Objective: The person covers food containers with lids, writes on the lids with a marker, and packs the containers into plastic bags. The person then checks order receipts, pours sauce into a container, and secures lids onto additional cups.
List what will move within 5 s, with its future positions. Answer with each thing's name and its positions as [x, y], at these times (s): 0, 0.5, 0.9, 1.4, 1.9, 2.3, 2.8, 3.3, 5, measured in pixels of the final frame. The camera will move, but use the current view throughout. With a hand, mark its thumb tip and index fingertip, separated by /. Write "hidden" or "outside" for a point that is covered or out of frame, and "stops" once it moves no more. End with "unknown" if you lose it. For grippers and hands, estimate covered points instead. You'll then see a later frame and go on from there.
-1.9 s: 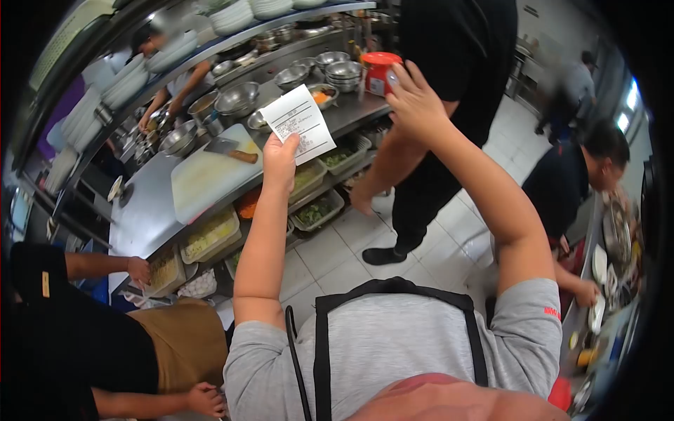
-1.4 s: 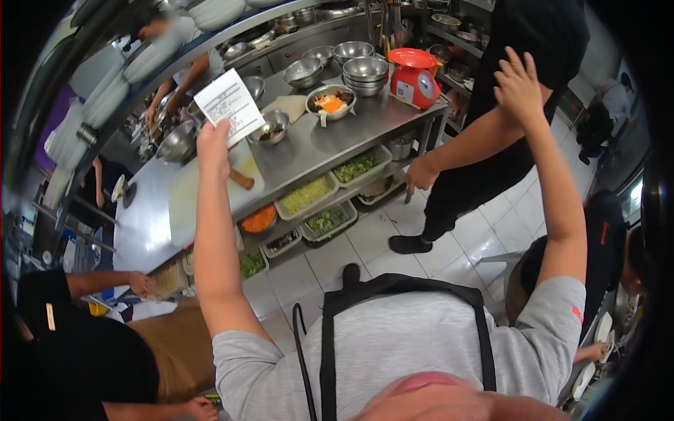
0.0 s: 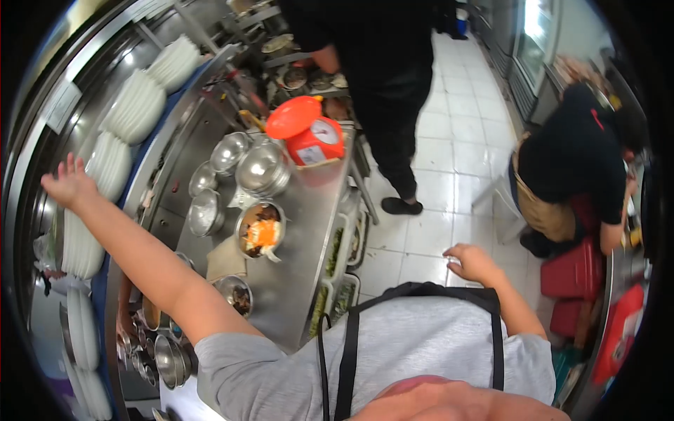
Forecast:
left hand: [48, 174]/[52, 175] [466, 233]/[469, 249] [636, 246]/[631, 252] unknown
right hand: [451, 265]/[448, 257] [546, 360]/[549, 352] [557, 394]/[559, 389] [584, 382]/[585, 380] unknown

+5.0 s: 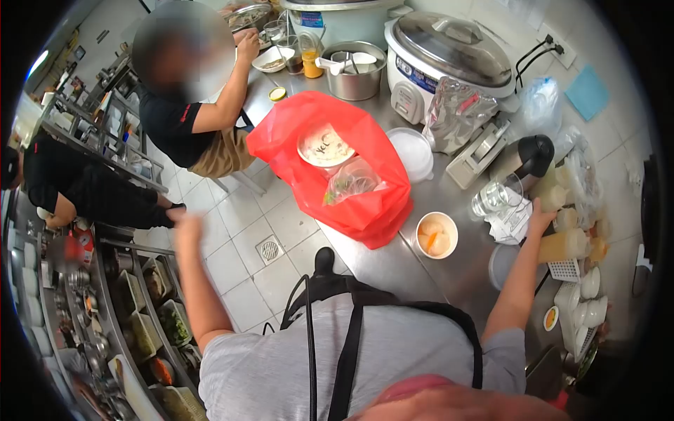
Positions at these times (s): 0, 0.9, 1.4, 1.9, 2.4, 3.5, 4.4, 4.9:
dark sauce squeeze bottle: [561, 220] [540, 276] [517, 318] hidden hidden hidden hidden hidden
left hand: [204, 227]/[189, 225] [290, 149]/[296, 154] [335, 301]/[357, 303] [394, 334]/[419, 326] [396, 335]/[422, 327] [395, 333]/[422, 327] [397, 335]/[420, 330] [368, 400]/[375, 398]
right hand: [537, 198]/[554, 203] [388, 419]/[387, 418] [313, 392]/[311, 392] [378, 391]/[380, 392] [380, 389]/[384, 390] [373, 400]/[376, 405] [360, 405]/[361, 407] [342, 416]/outside

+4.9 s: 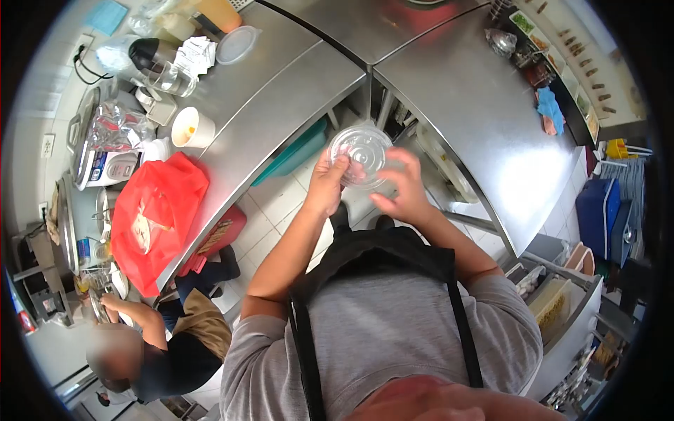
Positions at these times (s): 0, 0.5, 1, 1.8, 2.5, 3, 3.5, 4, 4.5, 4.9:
clear plastic cup lid: [359, 156] [364, 196] [386, 189] [375, 195] [363, 222] [368, 233] [363, 234] [307, 183] [319, 198] [290, 189]
stack of clear plastic lids: [361, 157] [369, 196] [392, 189] [381, 195] [367, 222] [371, 233] [366, 235] hidden hidden hidden
left hand: [346, 155]/[350, 147] [353, 179]/[366, 167] [380, 182]/[377, 181] [362, 176]/[364, 183] [364, 200]/[363, 201] [370, 216]/[367, 215] [364, 229]/[366, 230] [282, 185]/[281, 190] [291, 206]/[292, 210] [263, 196]/[264, 199]
right hand: [380, 187]/[385, 175] [375, 239]/[353, 154] [382, 219]/[385, 151] [376, 227]/[368, 163] [375, 204]/[371, 200] [376, 217]/[376, 215] [377, 231]/[374, 225] [451, 167]/[455, 163] [425, 136]/[434, 123] [315, 208]/[285, 157]

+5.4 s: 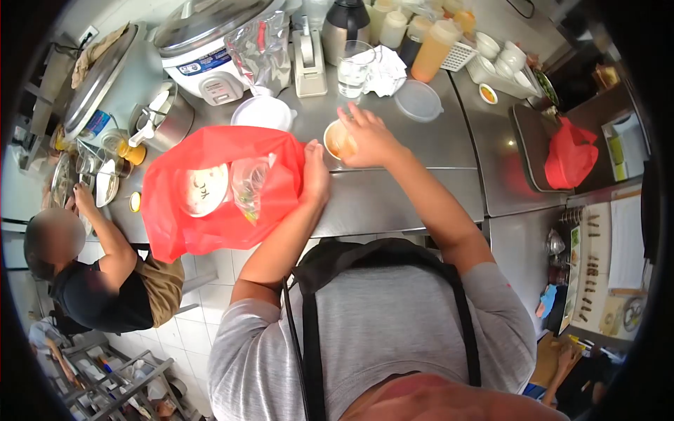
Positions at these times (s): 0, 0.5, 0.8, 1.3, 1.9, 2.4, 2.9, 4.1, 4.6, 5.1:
white paper cup of food: [341, 140] [335, 142] [349, 159] [357, 175] [362, 175] [358, 173] [352, 165] [357, 146] stops
clear plastic cup lid: [345, 138] [334, 136] [351, 157] [361, 176] [365, 175] [360, 173] [353, 163] [357, 145] stops
left hand: [319, 145]/[322, 139] [332, 147]/[325, 135] [341, 155]/[338, 151] [343, 158]/[344, 165] [364, 177]/[350, 174] [360, 172]/[344, 171] [355, 167]/[349, 166] [305, 74]/[299, 79] [303, 85]/[296, 85] [318, 103]/[316, 108]
right hand: [349, 160]/[344, 115] [337, 150]/[321, 116] [353, 175]/[339, 133] [367, 191]/[348, 150] [373, 191]/[353, 160] [369, 185]/[347, 159] [358, 170]/[347, 140] [324, 116]/[326, 127] [347, 132]/[350, 144] [387, 177]/[390, 187]

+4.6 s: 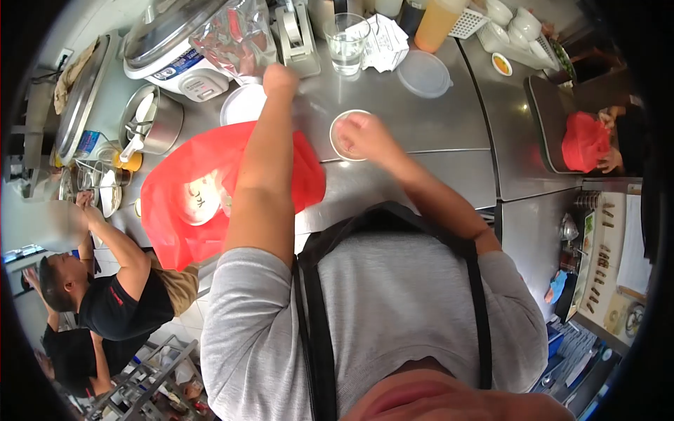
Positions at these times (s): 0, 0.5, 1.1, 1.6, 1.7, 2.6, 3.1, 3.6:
white paper cup of food: [351, 136] [351, 136] [371, 143] [372, 138] [367, 138] [322, 133] [330, 124] [338, 128]
clear plastic cup lid: [351, 135] [351, 135] [372, 141] [371, 136] [367, 136] [322, 131] [331, 123] [337, 126]
left hand: [291, 68]/[284, 69] [308, 90]/[306, 95] [341, 139]/[332, 134] [352, 130]/[353, 128] [353, 134]/[350, 129] [317, 135]/[317, 136] [315, 128]/[316, 130] [319, 132]/[320, 135]
right hand: [340, 124]/[346, 136] [389, 170]/[393, 180] [392, 159]/[399, 165] [393, 159]/[390, 138] [384, 150]/[379, 132] [323, 153]/[317, 116] [339, 123]/[333, 96] [357, 106]/[339, 108]

